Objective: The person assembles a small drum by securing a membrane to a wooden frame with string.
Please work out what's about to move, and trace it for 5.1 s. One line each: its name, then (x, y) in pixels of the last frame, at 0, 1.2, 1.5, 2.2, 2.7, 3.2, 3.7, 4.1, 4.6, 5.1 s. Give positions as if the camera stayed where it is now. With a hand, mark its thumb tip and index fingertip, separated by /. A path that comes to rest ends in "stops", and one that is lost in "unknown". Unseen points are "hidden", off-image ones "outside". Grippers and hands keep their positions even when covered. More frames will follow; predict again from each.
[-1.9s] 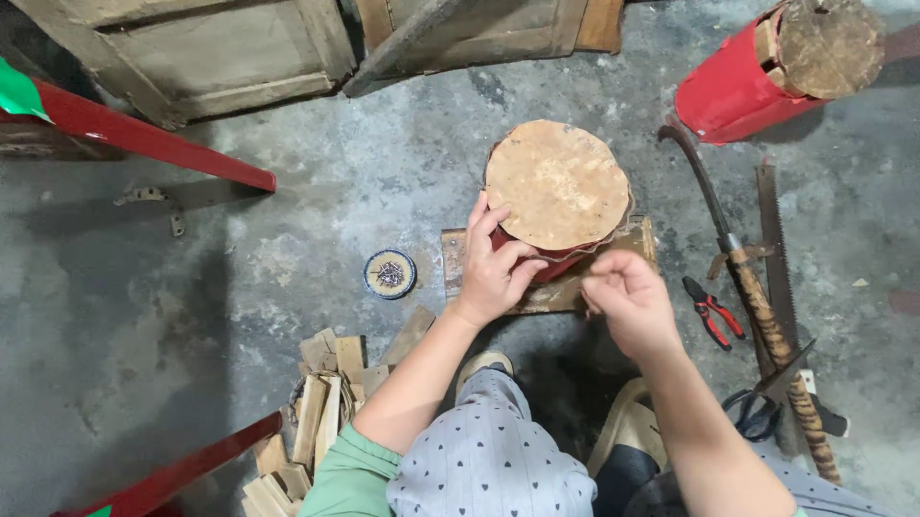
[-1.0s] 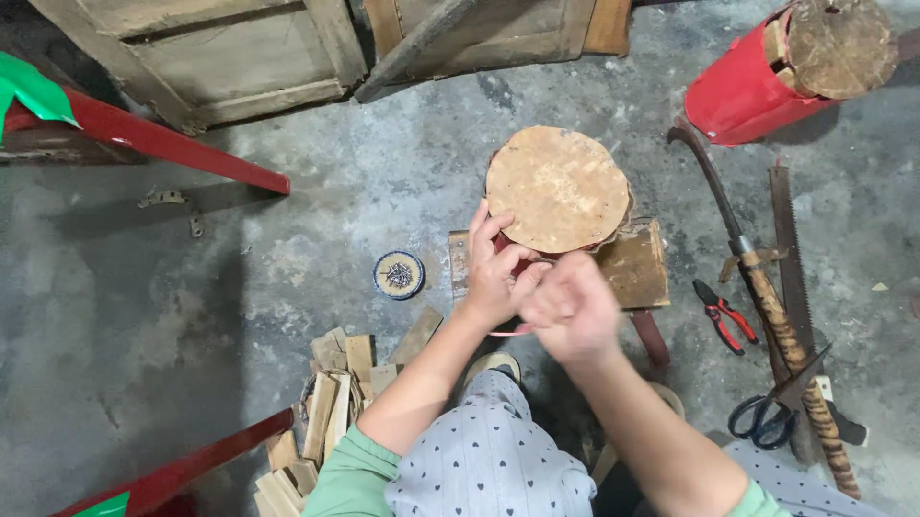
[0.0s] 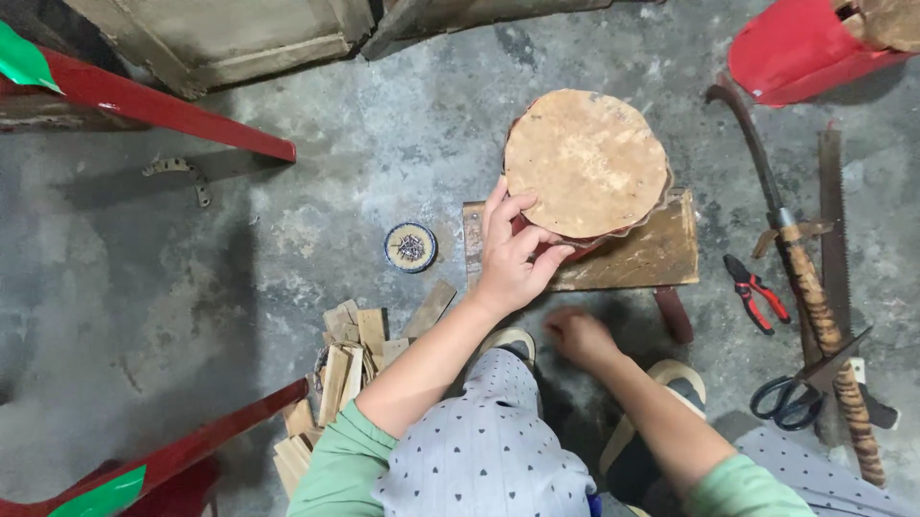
right hand: (543, 329)/(544, 323) (551, 317)/(552, 315) (535, 315)/(532, 313) (551, 338)/(551, 336) (578, 310)/(575, 302) (566, 262)/(563, 258) (575, 258)/(572, 256) (572, 255)/(581, 255) (585, 243)/(592, 253) (585, 247)/(598, 250)

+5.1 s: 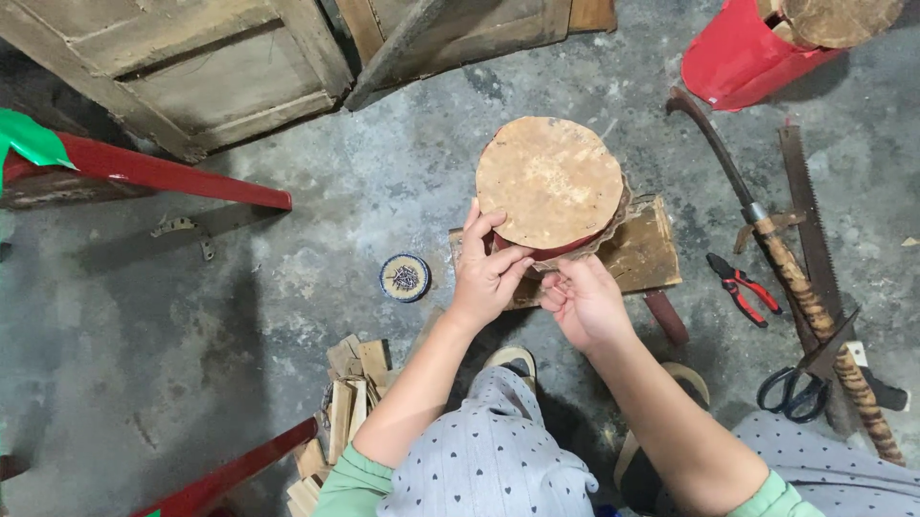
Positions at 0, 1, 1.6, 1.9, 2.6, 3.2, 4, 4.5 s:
thin pinkish lacing string: (546, 267) (545, 269) (545, 271) (544, 266) (540, 271) (551, 287) (547, 281) (535, 275)
left hand: (530, 255)/(530, 249) (536, 264)/(534, 257) (540, 269)/(534, 265) (536, 265)/(526, 263) (521, 265)/(521, 262) (522, 272)/(522, 269) (507, 281)/(508, 275) (497, 278)/(498, 271)
right hand: (557, 257)/(570, 259) (554, 262)/(560, 260) (553, 262)/(560, 264) (554, 258)/(561, 266) (543, 276)/(555, 260) (618, 214)/(612, 213) (623, 217)/(630, 195) (603, 250)/(614, 225)

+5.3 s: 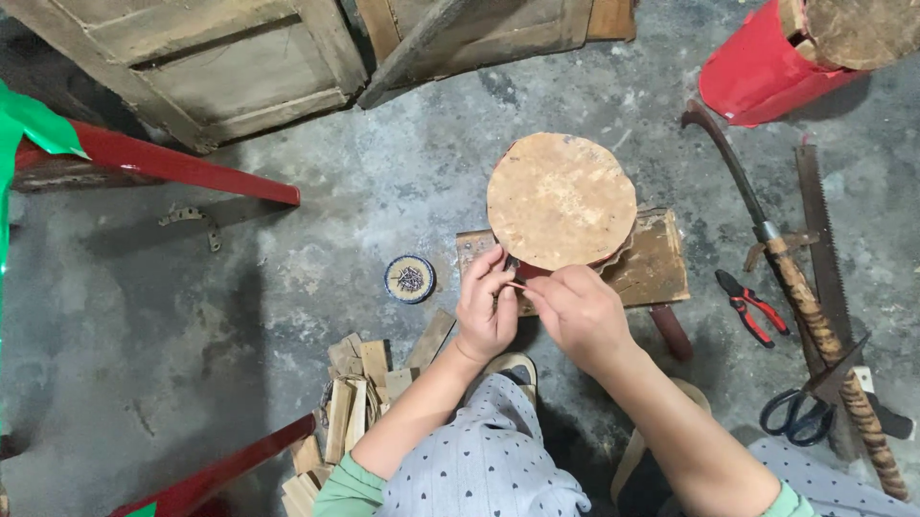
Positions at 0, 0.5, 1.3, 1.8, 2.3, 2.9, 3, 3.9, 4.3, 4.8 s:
thin pinkish lacing string: (517, 286) (519, 273) (508, 269) (511, 273) (506, 271) (508, 273) (510, 275) (529, 284) (551, 283) (555, 289)
left hand: (506, 287)/(507, 275) (503, 272)/(498, 254) (488, 266)/(493, 253) (501, 275)/(502, 265) (492, 276)/(495, 270) (504, 281)/(502, 271) (510, 285)/(508, 271) (507, 266)/(506, 278) (494, 270)/(495, 289) (513, 279)/(511, 297)
right hand: (530, 293)/(529, 284) (532, 289)/(533, 282) (529, 282)/(524, 277) (532, 280)/(525, 273) (526, 285)/(517, 273) (523, 278)/(516, 268) (524, 279)/(517, 270) (554, 286)/(550, 274) (585, 288)/(600, 289) (593, 299)/(593, 305)

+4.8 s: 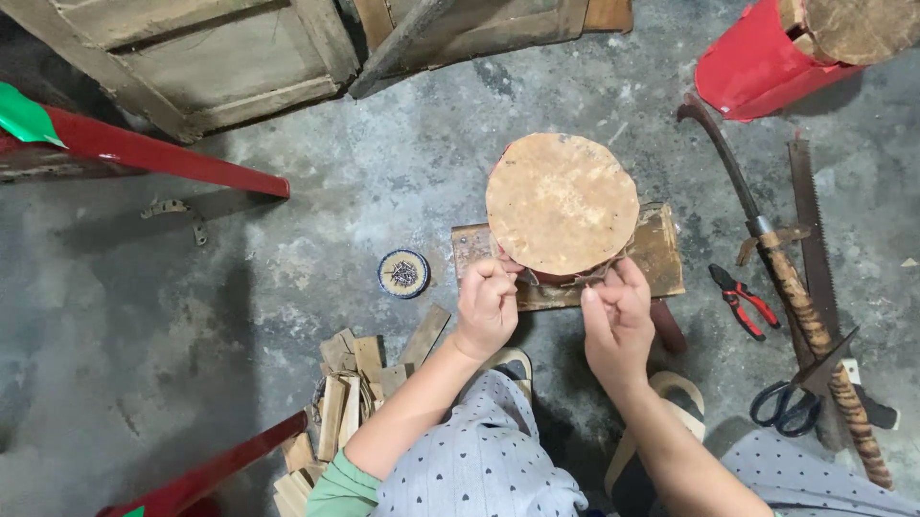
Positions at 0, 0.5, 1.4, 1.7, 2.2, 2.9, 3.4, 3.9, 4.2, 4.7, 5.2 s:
small red drum with pale hide membrane: (562, 207) (558, 202) (560, 204) (561, 215) (560, 211) (559, 208) (559, 212) (560, 214) (561, 220) (560, 229) (554, 224)
thin pinkish lacing string: (555, 283) (557, 280) (558, 283) (561, 289) (563, 287) (560, 286) (561, 291) (564, 296) (562, 299) (556, 306) (561, 299)
left hand: (512, 273)/(511, 292) (504, 270)/(508, 288) (515, 280)/(520, 299) (507, 273)/(503, 283) (507, 259)/(493, 241) (516, 261)/(496, 250) (550, 296)/(542, 288) (549, 291)/(553, 296) (560, 298)/(558, 301) (553, 311)/(552, 305) (556, 303)/(543, 316)
right hand: (592, 294)/(593, 300) (588, 302)/(588, 307) (597, 297)/(597, 300) (619, 285)/(623, 290) (601, 293)/(605, 298) (613, 283)/(622, 291) (614, 288)/(619, 293) (563, 318)/(568, 319) (551, 318)/(550, 318) (546, 317)/(549, 325) (647, 191)/(641, 195)

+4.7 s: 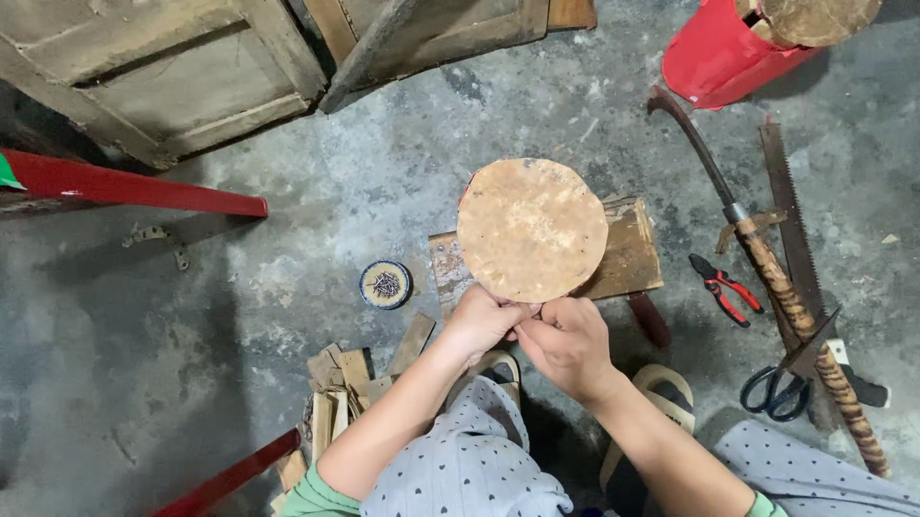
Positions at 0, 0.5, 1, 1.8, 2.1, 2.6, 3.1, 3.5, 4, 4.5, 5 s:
left hand: (532, 314)/(531, 307) (532, 306)/(522, 319) (535, 313)/(524, 325) (526, 304)/(508, 314) (524, 306)/(508, 315) (524, 308)/(514, 312) (524, 302)/(516, 307) (527, 302)/(521, 306) (517, 307)/(513, 312) (513, 312)/(513, 308) (530, 320)/(525, 322)
right hand: (521, 322)/(525, 329) (616, 188)/(612, 192) (505, 163)/(517, 177) (587, 181)/(576, 178) (579, 201)/(581, 201) (597, 205)/(590, 198) (608, 244)/(617, 257) (539, 301)/(538, 308) (534, 301)/(537, 304) (546, 307)/(550, 309) (536, 301)/(543, 303)

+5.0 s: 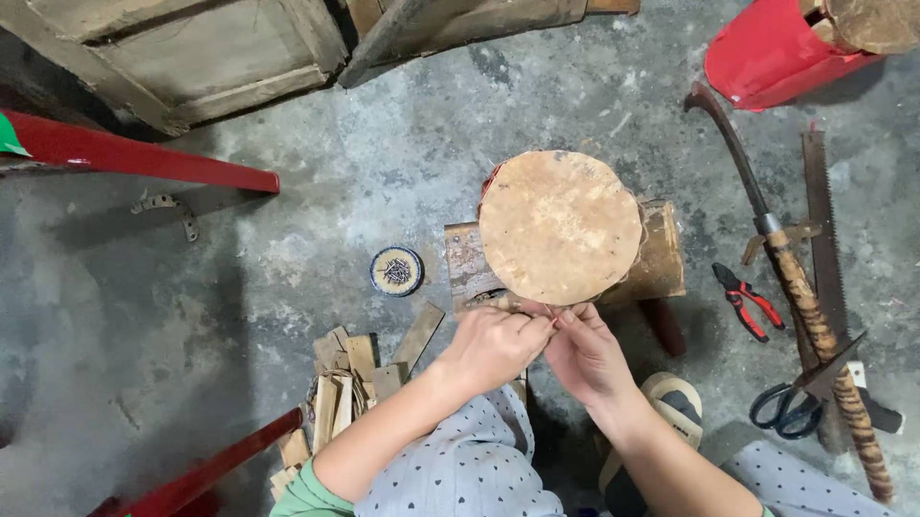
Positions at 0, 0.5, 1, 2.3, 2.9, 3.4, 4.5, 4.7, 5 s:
left hand: (547, 328)/(541, 329) (440, 178)/(445, 196) (527, 181)/(514, 160) (510, 208)/(501, 163) (547, 313)/(557, 311) (544, 313)/(548, 310) (549, 315)/(550, 314) (543, 316)/(548, 318) (537, 316)/(542, 318)
right hand: (555, 310)/(562, 313) (558, 315)/(566, 317) (555, 316)/(559, 316) (552, 319)/(557, 322) (556, 314)/(558, 318) (556, 316)/(557, 320) (570, 329)/(572, 333) (574, 330)/(565, 329) (569, 318)/(569, 307)

